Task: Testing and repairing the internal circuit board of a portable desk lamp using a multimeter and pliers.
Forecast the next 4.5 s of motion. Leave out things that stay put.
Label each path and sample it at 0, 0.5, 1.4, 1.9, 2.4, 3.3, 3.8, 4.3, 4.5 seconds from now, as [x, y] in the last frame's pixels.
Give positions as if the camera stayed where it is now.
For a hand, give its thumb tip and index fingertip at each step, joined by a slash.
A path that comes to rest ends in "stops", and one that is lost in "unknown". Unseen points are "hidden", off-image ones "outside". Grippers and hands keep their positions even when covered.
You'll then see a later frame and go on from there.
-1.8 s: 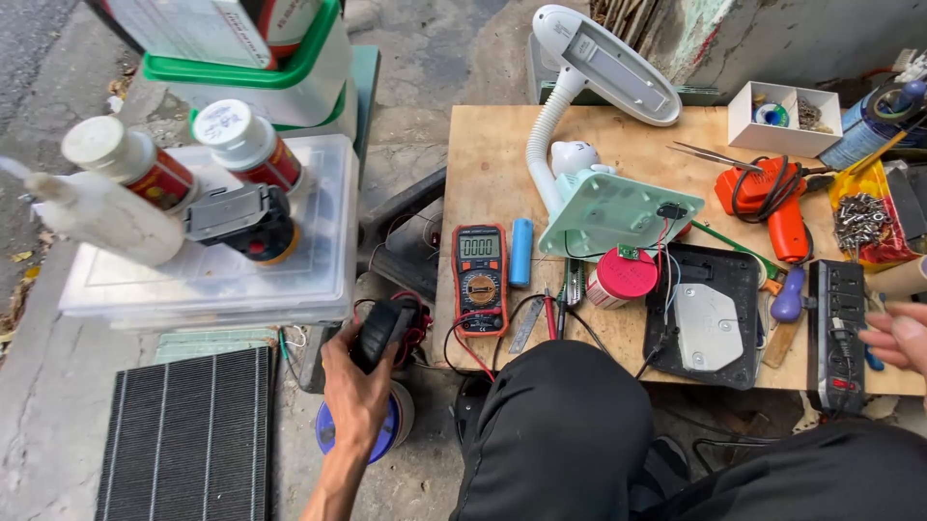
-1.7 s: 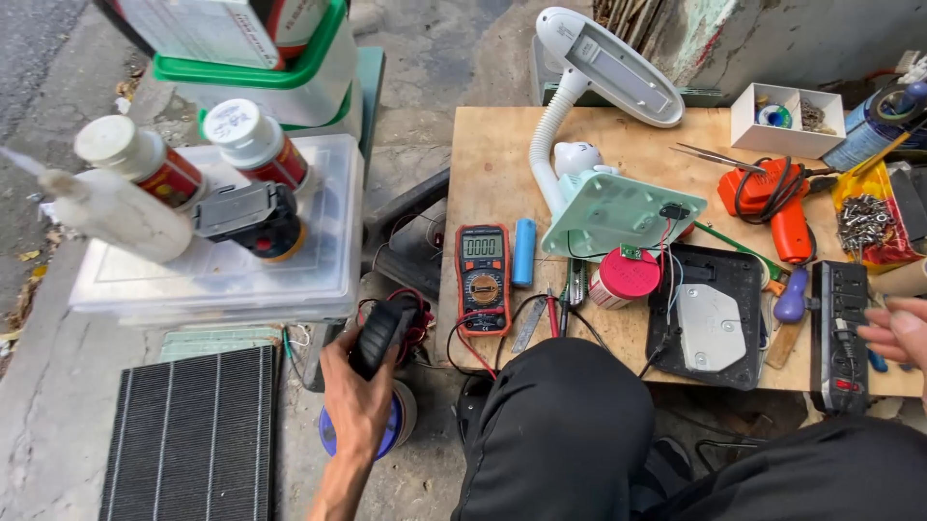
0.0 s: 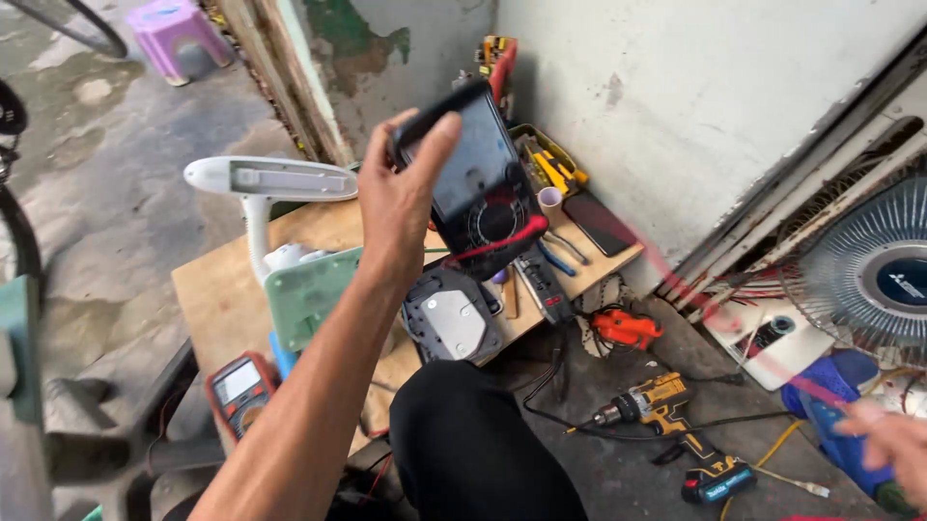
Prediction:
black analog multimeter: [471, 181] [535, 212] [738, 308] [639, 249] [529, 222] [544, 220] [605, 169] [586, 63] [558, 113]
red test probe with lead: [811, 388] [681, 454] [688, 413] [581, 351] [589, 325] [625, 350] [568, 293] [538, 324] [523, 321]
black power strip: [542, 282] [542, 282] [542, 282] [537, 269] [564, 322] [600, 405] stops
left hand: [447, 126]/[430, 120] [526, 161]/[513, 158] [673, 305]/[644, 307] [579, 314]/[548, 295] [542, 225]/[524, 235] [537, 226]/[531, 219] [578, 191]/[576, 174] [522, 259]/[516, 264] [509, 266]/[510, 263]
right hand: [841, 425]/[824, 437] [664, 388]/[659, 384] [717, 329]/[733, 361] [637, 271]/[647, 288] [567, 275]/[574, 281] [599, 363]/[600, 354] [656, 200]/[689, 158] [604, 39]/[619, 31] [564, 78]/[575, 80]

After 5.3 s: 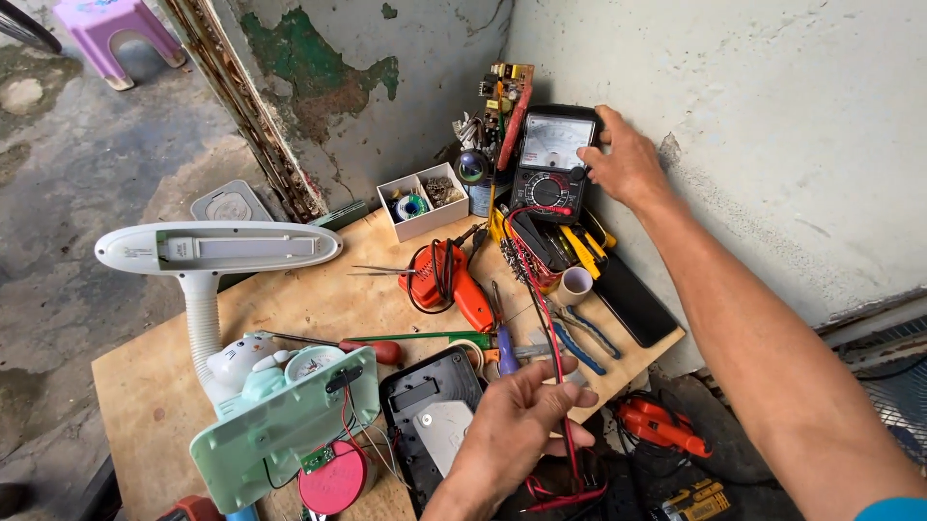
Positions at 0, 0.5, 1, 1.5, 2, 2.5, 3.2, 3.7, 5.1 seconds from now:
red test probe with lead: [558, 502] [595, 451] [667, 469] outside [747, 370] outside outside outside outside
black test probe with lead: [579, 489] [582, 453] [679, 410] outside [717, 432] [431, 509] outside outside outside
left hand: [575, 384]/[581, 368] [551, 318]/[557, 305] outside [643, 517]/outside outside outside outside outside/[407, 507] outside/[420, 504]
right hand: [583, 151]/[603, 107] [567, 519]/[550, 508] [820, 332]/[721, 312] outside/[801, 513] [668, 463]/[631, 503] outside outside/[379, 506] outside/[386, 501] outside/[397, 496]

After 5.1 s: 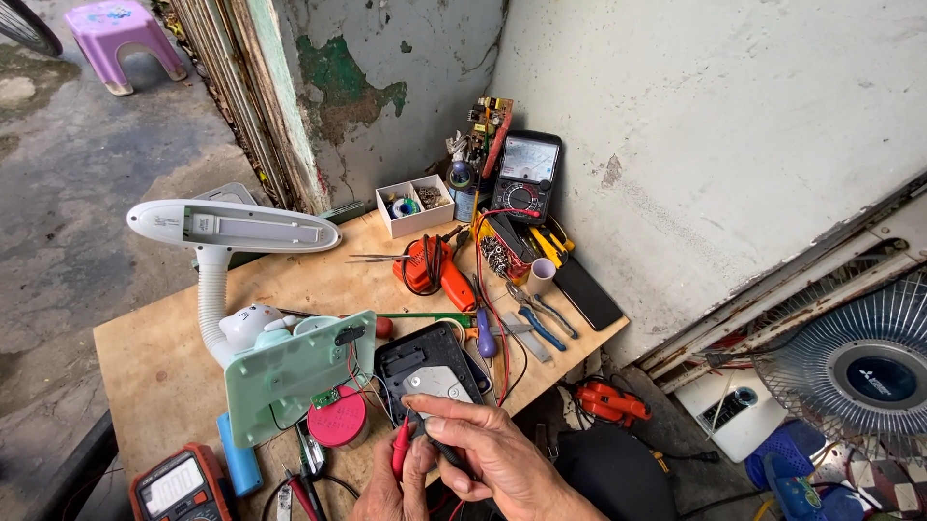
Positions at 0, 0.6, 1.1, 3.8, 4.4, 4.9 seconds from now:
red test probe with lead: [401, 446] [403, 445] [351, 442] hidden [396, 437] [373, 419]
black test probe with lead: [448, 452] [471, 423] [498, 372] hidden [414, 399] [419, 368]
left hand: [420, 445]/[414, 431] [401, 476]/[396, 441] [349, 467]/[369, 449] unknown
right hand: [431, 425]/[405, 400] [459, 405]/[455, 361] [492, 352]/[473, 341] [518, 215]/[525, 231] [407, 370]/[409, 387] [405, 357]/[395, 353]

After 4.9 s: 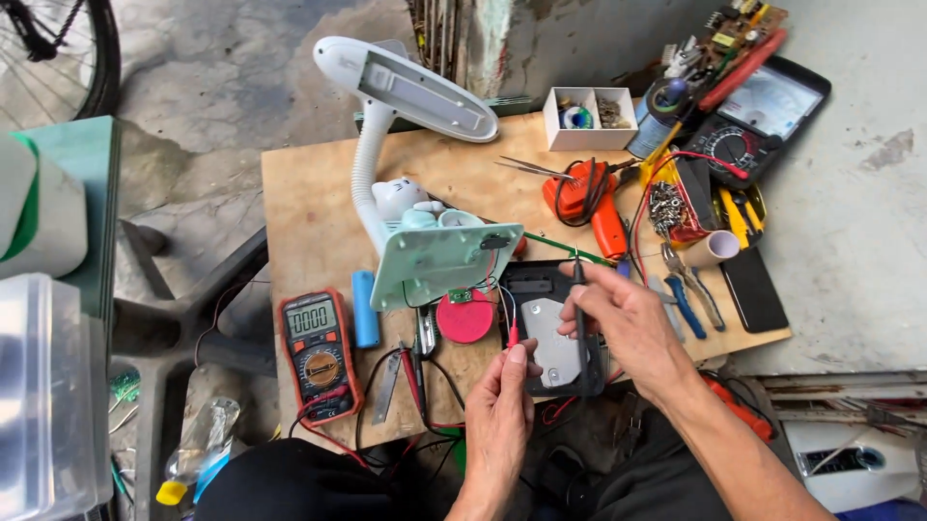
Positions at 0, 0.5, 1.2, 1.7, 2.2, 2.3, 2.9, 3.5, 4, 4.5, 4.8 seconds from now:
red test probe with lead: [513, 337] [489, 308] [494, 284] [494, 280] [494, 277] [494, 278] [495, 274] stops
black test probe with lead: [579, 307] [545, 263] [531, 254] [525, 253] stops
left hand: [516, 350]/[541, 347] [487, 309]/[497, 294] [490, 279]/[487, 273] [489, 274]/[487, 269] [489, 271]/[488, 266] [489, 270]/[488, 265] stops
right hand: [570, 291]/[554, 281] [531, 248]/[521, 233] [524, 249]/[509, 233] stops

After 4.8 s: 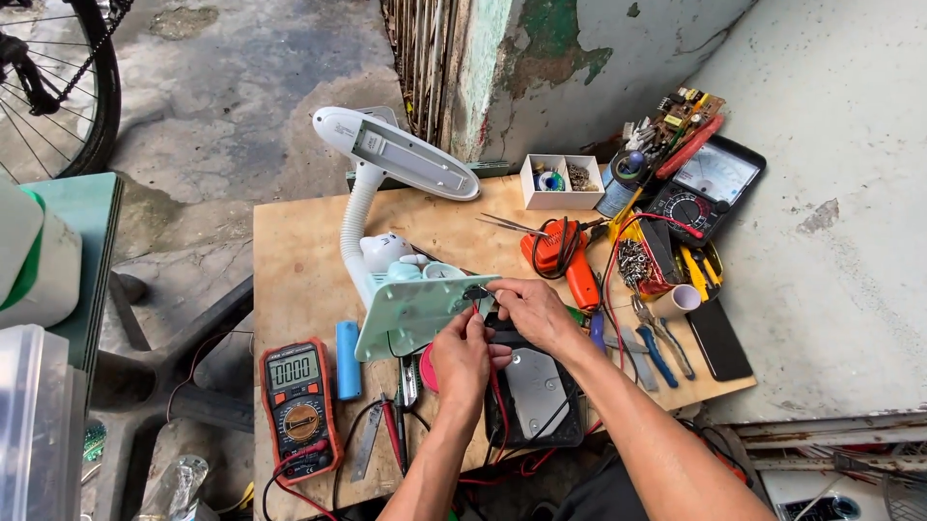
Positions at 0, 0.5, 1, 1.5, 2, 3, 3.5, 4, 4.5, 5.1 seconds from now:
red test probe with lead: [478, 318] [474, 328] [475, 348] [470, 347] [471, 344] [472, 323] stops
black test probe with lead: [501, 301] [503, 269] [484, 270] [481, 269] [488, 269] [501, 302] stops
left hand: [474, 317]/[471, 311] [471, 326]/[468, 315] [471, 351]/[473, 335] [466, 353]/[469, 338] [467, 349]/[469, 337] [470, 325]/[462, 318] [471, 321]/[464, 315] [473, 321]/[469, 314] [474, 321]/[473, 310] [476, 320]/[474, 309]
right hand: [502, 296]/[486, 288] [490, 292]/[484, 261] [485, 296]/[473, 292] [482, 296]/[473, 291] [481, 291]/[471, 281] [500, 295]/[487, 287] stops

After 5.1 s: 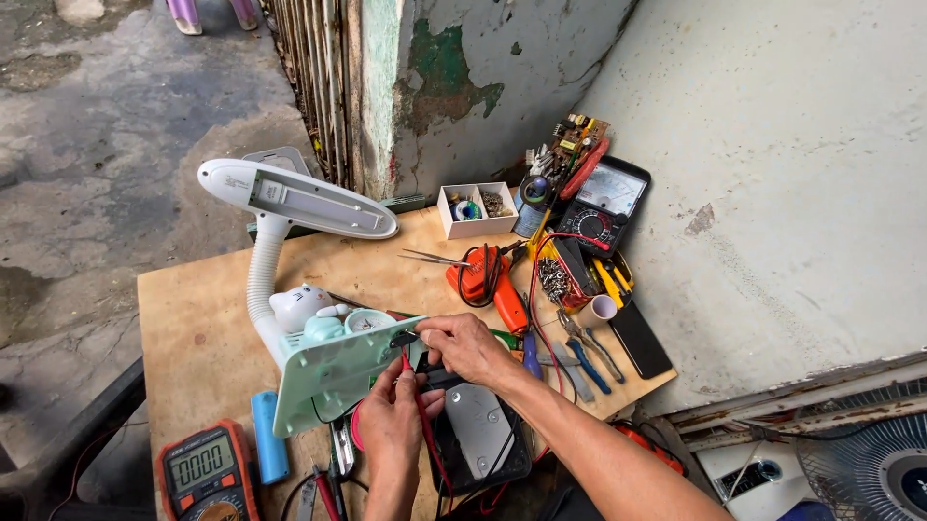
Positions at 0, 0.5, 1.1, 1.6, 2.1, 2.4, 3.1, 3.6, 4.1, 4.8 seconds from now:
black test probe with lead: [429, 344] [430, 340] [430, 340] [431, 341] [431, 340] [431, 342] [448, 348] [447, 344] [446, 344] [449, 311]
right hand: [425, 335]/[413, 329] [424, 336]/[414, 326] [428, 335]/[416, 325] [428, 335]/[416, 325] [429, 334]/[416, 325] [428, 335]/[416, 325] [421, 339]/[421, 339] [422, 339]/[425, 340] [420, 339]/[425, 340] [434, 330]/[425, 311]

